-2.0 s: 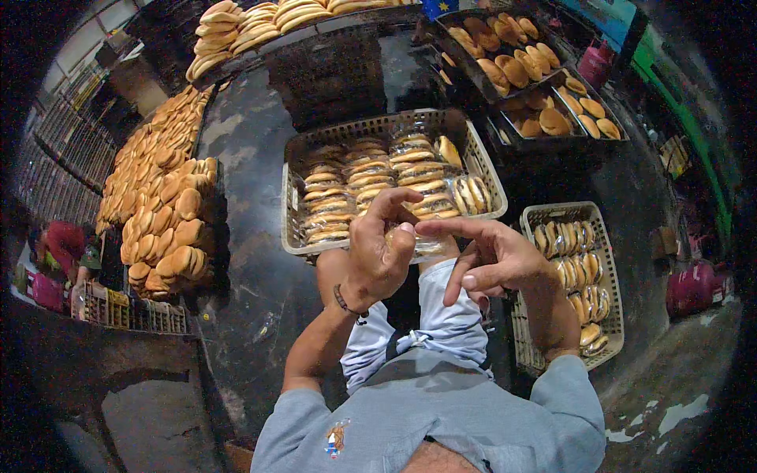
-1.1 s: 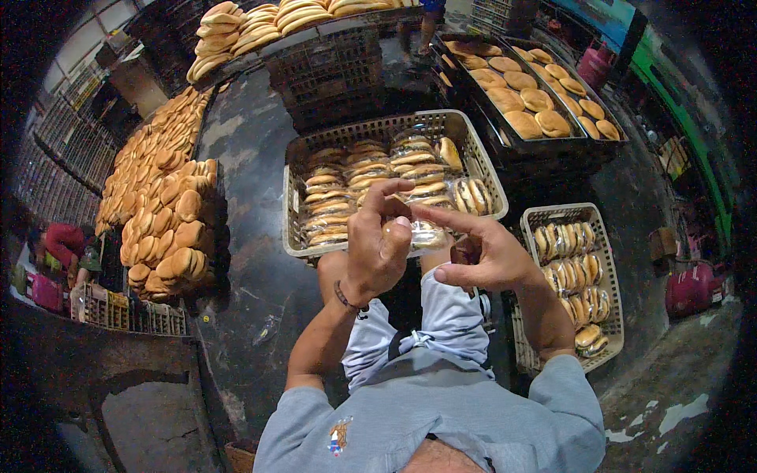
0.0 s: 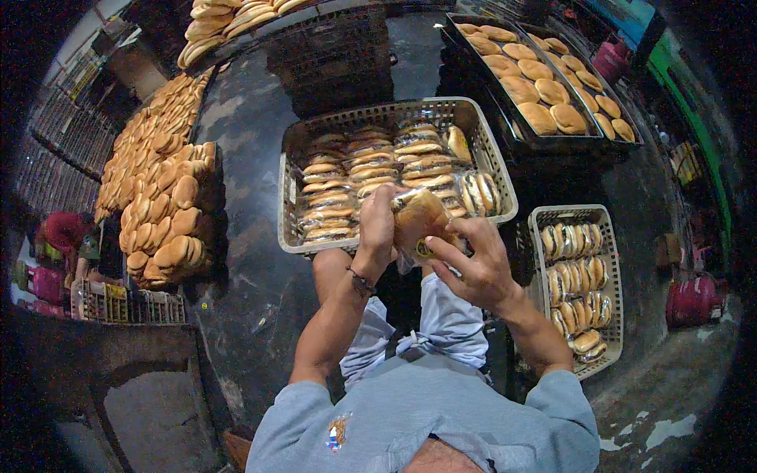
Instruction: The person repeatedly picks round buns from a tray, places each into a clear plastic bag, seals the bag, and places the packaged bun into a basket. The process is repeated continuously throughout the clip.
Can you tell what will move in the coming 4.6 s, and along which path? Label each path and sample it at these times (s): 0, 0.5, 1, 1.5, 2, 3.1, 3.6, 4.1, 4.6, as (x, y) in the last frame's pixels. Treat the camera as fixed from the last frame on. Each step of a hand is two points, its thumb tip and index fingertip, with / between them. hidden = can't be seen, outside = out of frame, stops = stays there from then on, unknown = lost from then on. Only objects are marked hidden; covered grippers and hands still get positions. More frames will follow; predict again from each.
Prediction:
filled bun in clear bag: (420, 221) (467, 155) (473, 131) (465, 140) hidden hidden (470, 146) stops
filled bun in clear bag: hidden hidden hidden hidden (417, 121) (441, 229) (403, 217) (418, 230) (439, 241)
left hand: (388, 185)/(405, 188) (433, 146)/(443, 148) (465, 166)/(458, 165) (469, 175)/(471, 158) (431, 198)/(434, 168) (428, 239)/(414, 172) (387, 212)/(383, 168) (423, 265)/(399, 186) (435, 289)/(442, 222)
right hand: (434, 269)/(428, 238) (471, 179)/(487, 150) (478, 142)/(482, 128) (472, 150)/(474, 147) (436, 124)/(428, 118) (432, 128)/(410, 81) (443, 223)/(437, 226) (460, 194)/(458, 190) (434, 267)/(466, 182)

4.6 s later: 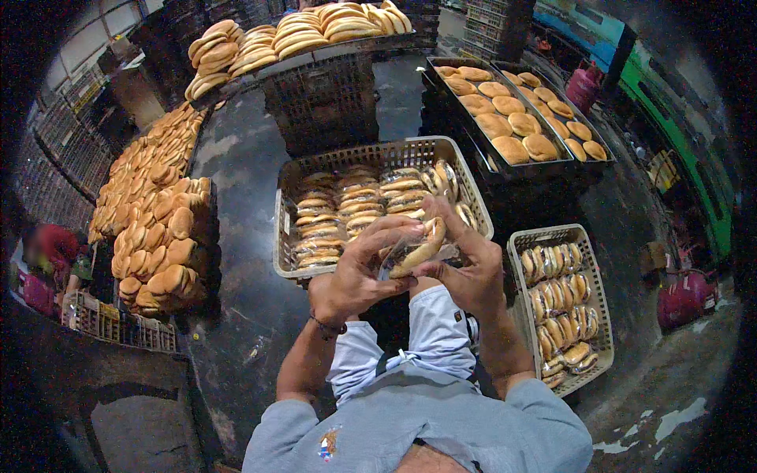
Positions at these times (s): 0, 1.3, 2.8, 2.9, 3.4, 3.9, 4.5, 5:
filled bun in clear bag: (419, 248) (424, 309) (436, 274) (436, 273) (432, 269) (424, 284) (377, 300) (371, 301)
left hand: (418, 292)/(420, 233) (424, 293)/(416, 276) (437, 265)/(433, 250) (436, 270)/(434, 256) (432, 268)/(426, 271) (403, 249)/(425, 256) (355, 256)/(383, 266) (347, 255)/(377, 264)
right hand: (416, 270)/(438, 199) (440, 276)/(456, 262) (451, 262)/(450, 254) (451, 264)/(449, 257) (441, 270)/(446, 262) (477, 251)/(474, 246) (468, 345)/(469, 348) (472, 365)/(474, 366)

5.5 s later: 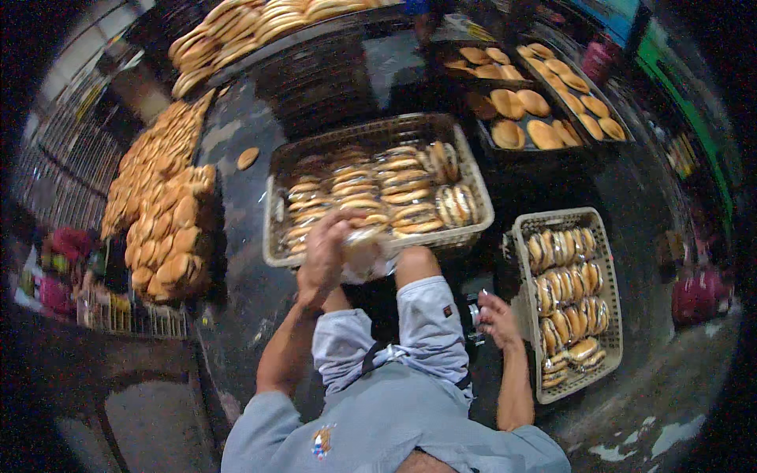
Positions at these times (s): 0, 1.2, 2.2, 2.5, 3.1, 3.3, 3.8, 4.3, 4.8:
filled bun in clear bag: (364, 251) (326, 267) (389, 170) (391, 125) hidden hidden hidden hidden hidden
filled bun in clear bag: hidden hidden hidden hidden hidden hidden (411, 146) (361, 161) (338, 259)
left hand: (342, 226)/(360, 217) (319, 243)/(331, 208) (360, 211)/(380, 206) (338, 251)/(337, 240) (336, 257)/(334, 246) (335, 253)/(335, 243) (337, 251)/(337, 242) (342, 238)/(309, 216) (334, 276)/(326, 251)
right hand: (480, 313)/(481, 297) (372, 277)/(359, 222) (420, 194)/(415, 166) (418, 135)/(407, 115) (425, 154)/(420, 147) (420, 149)/(416, 144) (429, 131)/(427, 127) (370, 142)/(371, 140) (303, 219)/(309, 215)

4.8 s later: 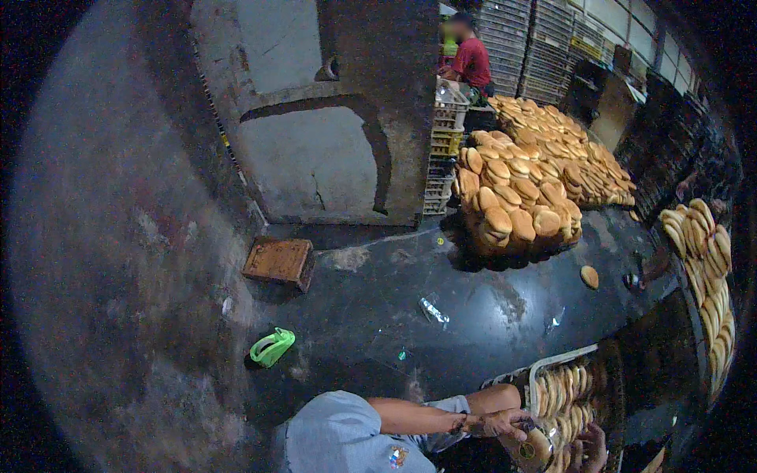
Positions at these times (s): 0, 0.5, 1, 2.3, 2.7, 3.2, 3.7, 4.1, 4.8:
filled bun in clear bag: (535, 447) (533, 432) (535, 464) (515, 467) (518, 471) (532, 467) (544, 471) (564, 460) outside
left hand: (519, 442)/(538, 426) (526, 424)/(540, 418) (526, 420)/(532, 428) (519, 468)/(543, 445) (527, 467)/(546, 452) (536, 469)/(561, 446) (555, 472)/(581, 450) outside/(582, 449) outside
right hand: (579, 424)/(578, 425) (555, 416)/(553, 421) outside outside outside outside outside outside outside

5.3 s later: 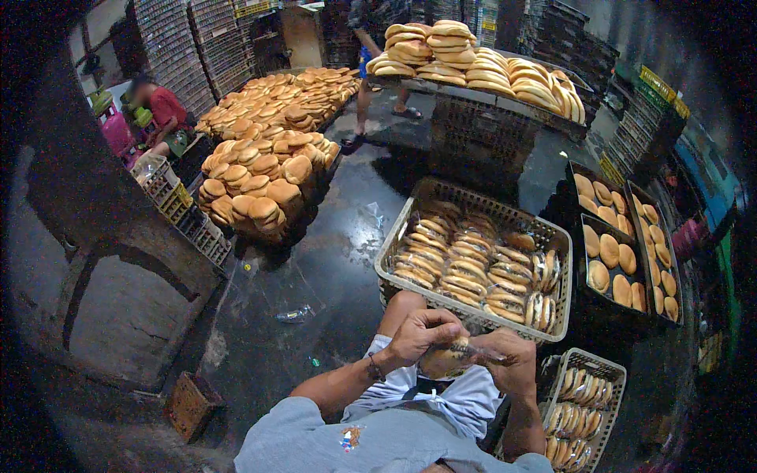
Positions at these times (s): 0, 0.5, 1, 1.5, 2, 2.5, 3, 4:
filled bun in clear bag: (447, 356) (454, 374) (458, 364) (464, 368) (459, 359) (446, 328) (437, 299) (467, 368)
left hand: (456, 328)/(462, 333) (465, 355)/(466, 352) (465, 353)/(467, 344) (465, 347)/(476, 329) (460, 340)/(469, 329) (454, 299)/(451, 273) (431, 311)/(430, 302) (465, 331)/(478, 344)
right hand: (470, 358)/(472, 343) (474, 369)/(467, 361) (484, 348)/(496, 344) (474, 351)/(488, 351) (471, 349)/(475, 338) (466, 319)/(465, 303) (447, 313)/(452, 307) (530, 364)/(527, 357)

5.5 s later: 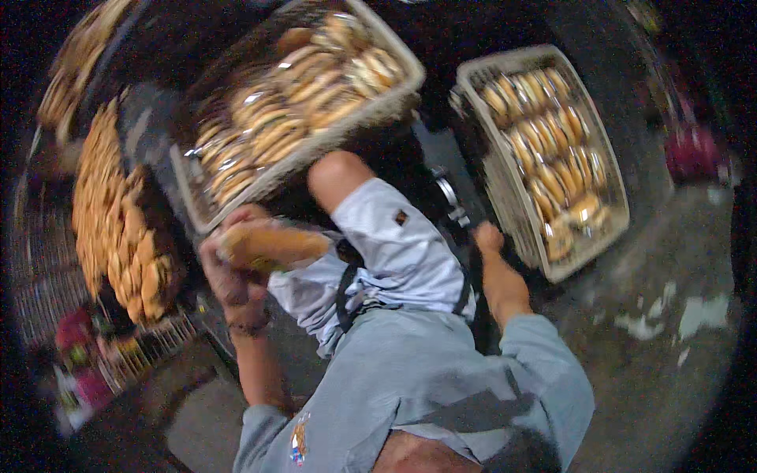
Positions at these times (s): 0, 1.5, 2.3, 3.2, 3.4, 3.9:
filled bun in clear bag: (272, 247) (257, 206) (293, 128) (304, 45) (304, 45) hidden
filled bun in clear bag: hidden hidden hidden (311, 66) (304, 59) (236, 112)
left hand: (210, 234)/(245, 211) (190, 230)/(199, 195) (242, 137)/(265, 122) (249, 182)/(251, 173) (240, 192)/(238, 180) (244, 153)/(156, 106)
right hand: (471, 230)/(480, 229) (252, 234)/(217, 192) (305, 141)/(270, 107) (332, 50)/(327, 49) (319, 43)/(319, 41) (184, 81)/(169, 84)

